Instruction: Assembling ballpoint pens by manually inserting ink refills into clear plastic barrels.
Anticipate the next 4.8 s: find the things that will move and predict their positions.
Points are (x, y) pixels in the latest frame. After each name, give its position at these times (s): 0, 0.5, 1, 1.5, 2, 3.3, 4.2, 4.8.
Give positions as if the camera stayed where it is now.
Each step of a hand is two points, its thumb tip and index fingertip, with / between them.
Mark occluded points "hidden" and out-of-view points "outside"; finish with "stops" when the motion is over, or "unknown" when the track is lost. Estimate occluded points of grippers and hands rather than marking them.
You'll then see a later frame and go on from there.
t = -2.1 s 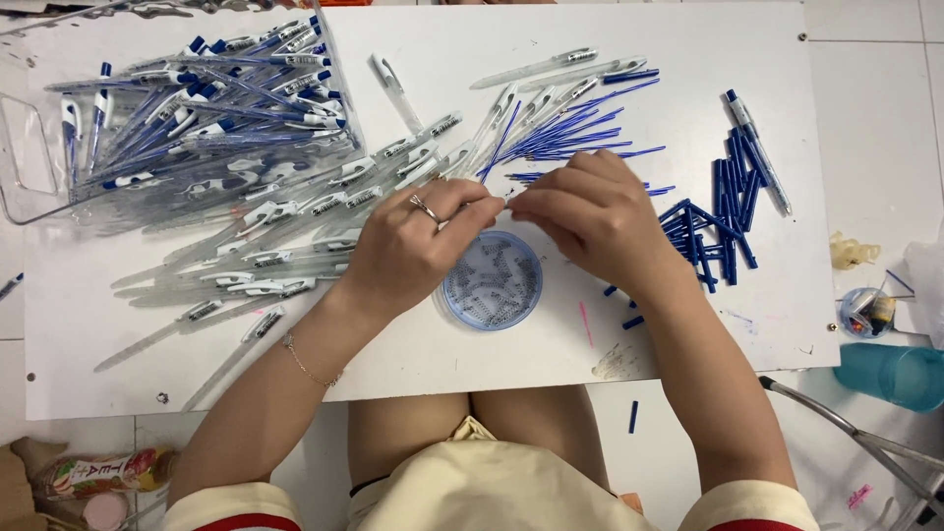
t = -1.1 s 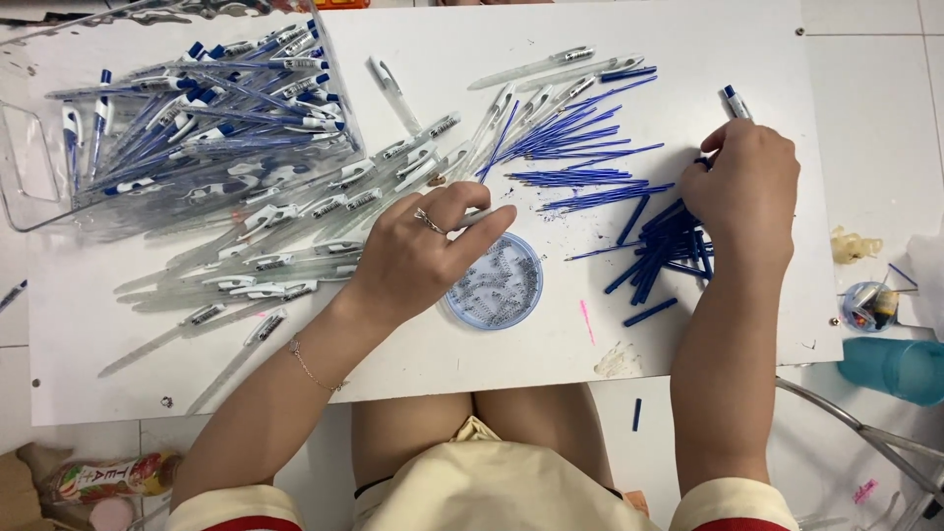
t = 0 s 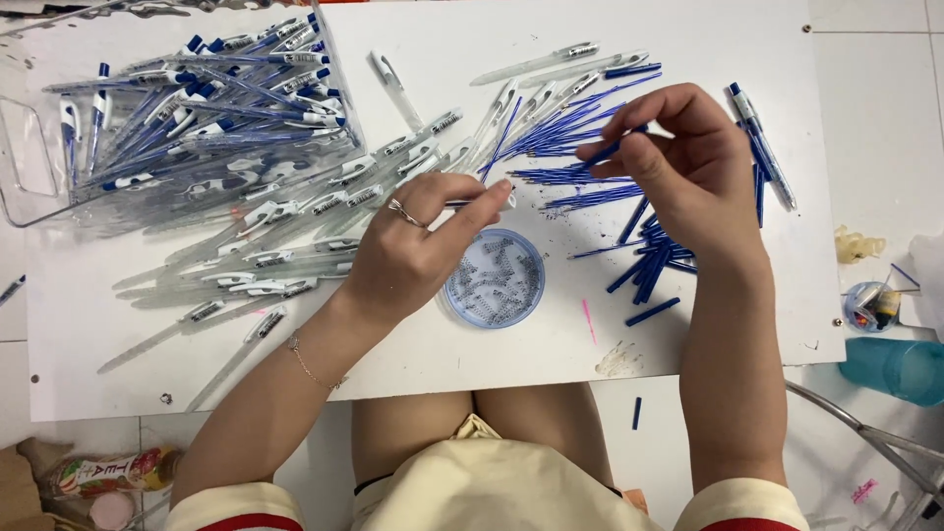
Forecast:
dark blue pen plunger: (614, 148) (570, 166) (554, 197) (534, 216) hidden hidden hidden hidden
thin blue ink refill: hidden hidden hidden hidden hidden (566, 179) (570, 181) (561, 215)
left hand: (491, 206)/(506, 184) (492, 202)/(506, 190) (491, 203)/(488, 191) (498, 216)/(504, 199) (494, 198)/(501, 183) (490, 276)/(493, 268) (485, 269)/(498, 275) (488, 222)/(498, 209)
right hand: (622, 150)/(631, 124) (584, 188)/(599, 165) (574, 213)/(589, 199) (528, 230)/(532, 219) (516, 210)/(506, 191) (585, 178)/(571, 172) (572, 187)/(555, 176) (540, 222)/(516, 217)

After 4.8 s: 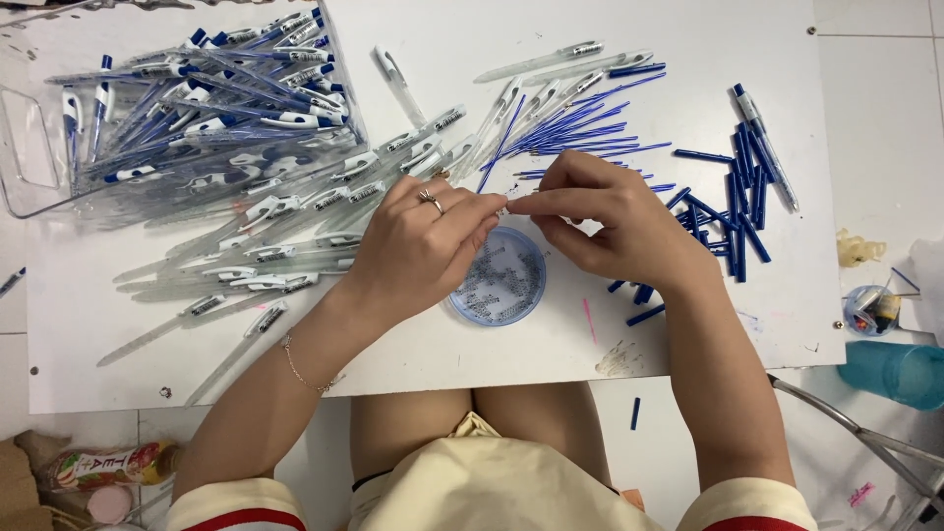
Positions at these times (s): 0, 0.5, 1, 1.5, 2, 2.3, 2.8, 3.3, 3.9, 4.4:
thin blue ink refill: (563, 211) (558, 215) (598, 149) (673, 92) (669, 93) (624, 110) (593, 145) hidden hidden hidden
clear pen barrel with white clip: hidden hidden hidden (555, 74) (562, 63) (513, 130) (495, 164) (491, 150) (495, 185) (497, 174)
dark blue pen plunger: (704, 156) (704, 156) (704, 156) (704, 156) (704, 156) (704, 156) (704, 156) (716, 130) (724, 112) (710, 62)
left hand: (490, 217)/(501, 205) (494, 216)/(499, 193) (491, 166)/(501, 143) (559, 68)/(573, 57) (574, 58)/(579, 53) (519, 131)/(543, 103) (507, 166)/(534, 140) (493, 155)/(508, 112) (504, 183)/(535, 160) (509, 179)/(537, 150)
right hand: (542, 218)/(518, 213) (535, 218)/(510, 216) (583, 153)/(579, 153) (662, 82)/(667, 89) (648, 81)/(651, 84) (621, 93)/(615, 105) (591, 134)/(588, 146) (627, 168)/(626, 179) (726, 122)/(719, 119) (689, 76)/(690, 19)

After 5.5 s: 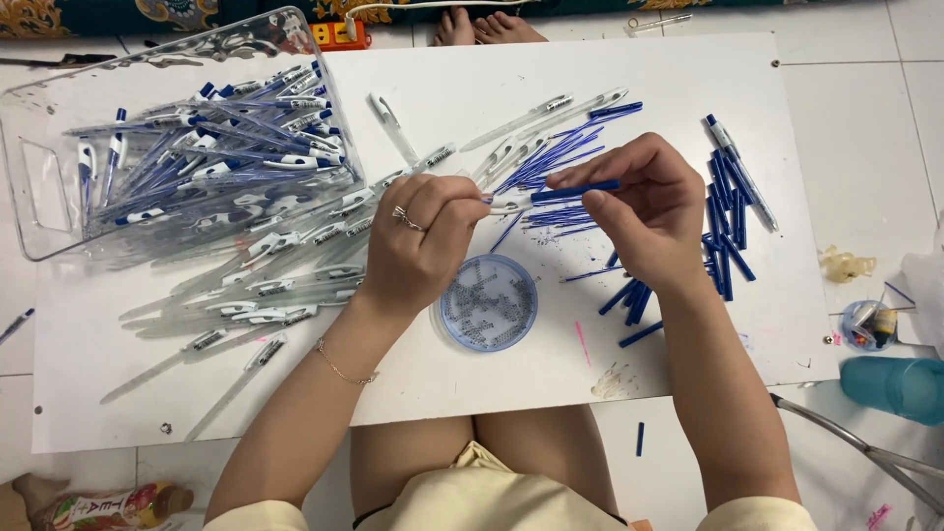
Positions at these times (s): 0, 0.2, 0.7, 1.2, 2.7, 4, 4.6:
clear pen barrel with white clip: (463, 208) (465, 208) (472, 216) (483, 220) (314, 135) (327, 152) (324, 155)
dark blue pen plunger: (575, 190) (570, 197) (564, 217) (545, 220) hidden hidden hidden
thin blue ink refill: hidden hidden hidden hidden (583, 227) (615, 199) (634, 172)
left hand: (478, 193)/(488, 207) (482, 193)/(478, 215) (492, 207)/(479, 228) (501, 208)/(488, 229) (307, 138)/(312, 119) (313, 147)/(322, 152) (460, 247)/(452, 257)
right hand: (588, 194)/(596, 180) (583, 199)/(591, 190) (561, 222)/(559, 217) (535, 226)/(537, 208) (560, 253)/(575, 257) (636, 231)/(647, 236) (644, 182)/(646, 189)

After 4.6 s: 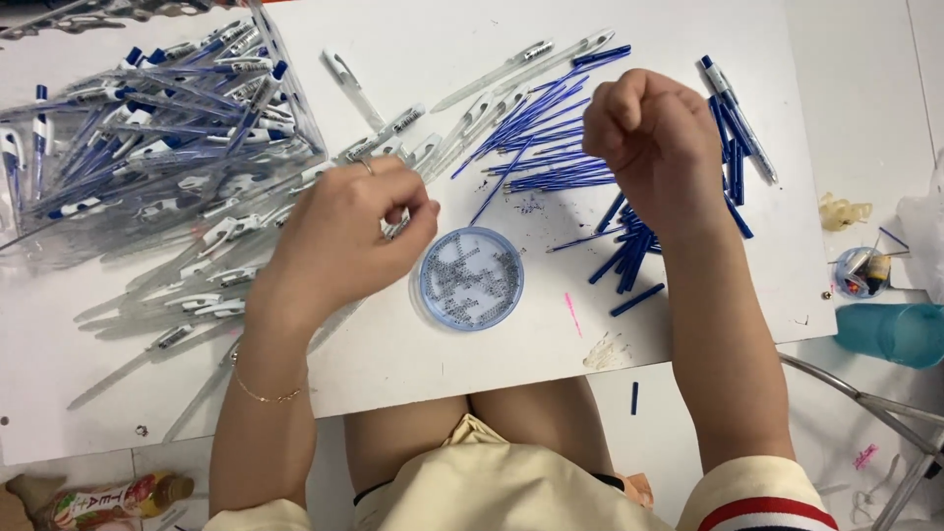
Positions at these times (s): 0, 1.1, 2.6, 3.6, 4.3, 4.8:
thin blue ink refill: (619, 111) (648, 59) (537, 161) (533, 167) (522, 179) (492, 186)
left hand: (425, 209)/(419, 221) (415, 220)/(460, 212) (468, 181)/(471, 162) (474, 186)/(477, 165) (456, 197)/(475, 171) (463, 198)/(480, 157)
right hand: (631, 123)/(633, 131) (641, 79)/(629, 50) (553, 172)/(524, 159) (545, 179)/(513, 167) (531, 190)/(511, 184) (501, 193)/(488, 190)

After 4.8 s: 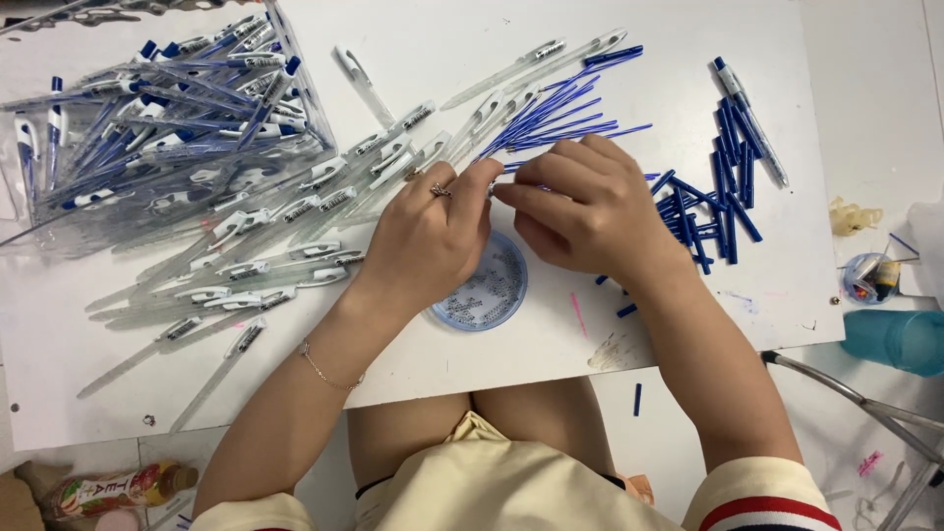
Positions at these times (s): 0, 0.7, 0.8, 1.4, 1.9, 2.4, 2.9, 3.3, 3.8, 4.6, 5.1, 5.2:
clear pen barrel with white clip: (445, 205) (452, 206) (455, 204) (457, 202) (446, 207) (434, 203) (430, 207) (410, 203) (419, 218) (350, 152) (190, 136) hidden
dark blue pen plunger: (614, 55) (614, 55) (614, 55) (623, 97) (624, 82) (525, 189) (517, 193) (502, 196) (495, 212) hidden hidden hidden
left hand: (476, 198)/(494, 158) (497, 189)/(504, 161) (501, 192)/(508, 165) (499, 189)/(510, 175) (469, 188)/(472, 194) (470, 169)/(444, 217) (473, 174)/(450, 220) (472, 177)/(457, 214) (501, 186)/(465, 227) (379, 118)/(375, 151) (251, 107)/(186, 98) (251, 97)/(197, 89)
right hand: (513, 194)/(500, 190) (658, 74)/(644, 37) (635, 69)/(618, 36) (617, 102)/(614, 86) (628, 101)/(624, 74) (539, 211)/(549, 182) (530, 215)/(535, 201) (519, 227)/(507, 182) (502, 216)/(506, 209) (509, 185)/(507, 143) (529, 167)/(520, 153) (533, 173)/(523, 160)

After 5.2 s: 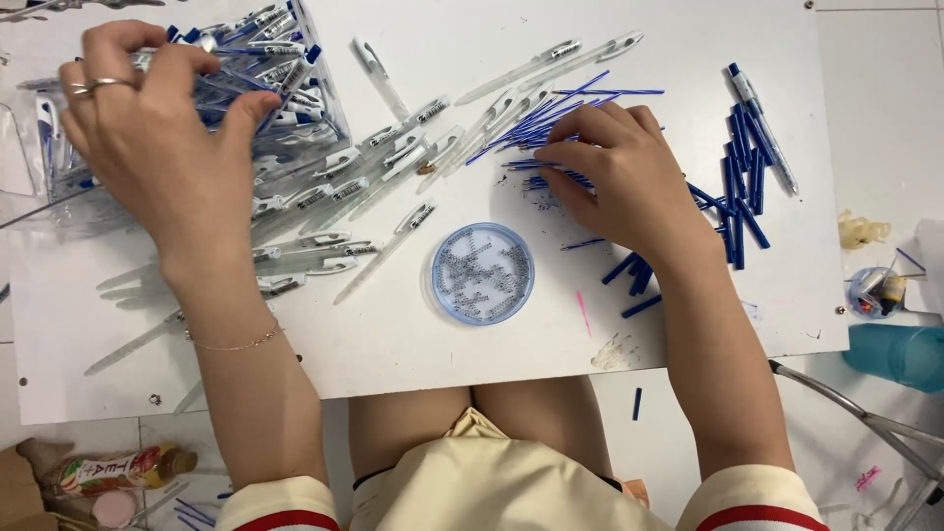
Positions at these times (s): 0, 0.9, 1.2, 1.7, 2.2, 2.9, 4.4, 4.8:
thin blue ink refill: hidden (566, 158) (564, 155) (558, 159) (558, 161) (556, 200) (549, 223) (550, 231)
left hand: (268, 82)/(215, 71) (478, 257)/(491, 254) (481, 255)/(489, 246) (498, 241)/(498, 241) (492, 281)/(495, 283) (503, 244)/(505, 257) (483, 164)/(461, 154) (452, 158)/(437, 131)
right hand: (548, 170)/(540, 157) (568, 163)/(562, 157) (564, 162)/(559, 157) (562, 158)/(549, 156) (561, 160)/(551, 158) (517, 236)/(515, 224) (518, 254)/(515, 253) (524, 258)/(515, 252)

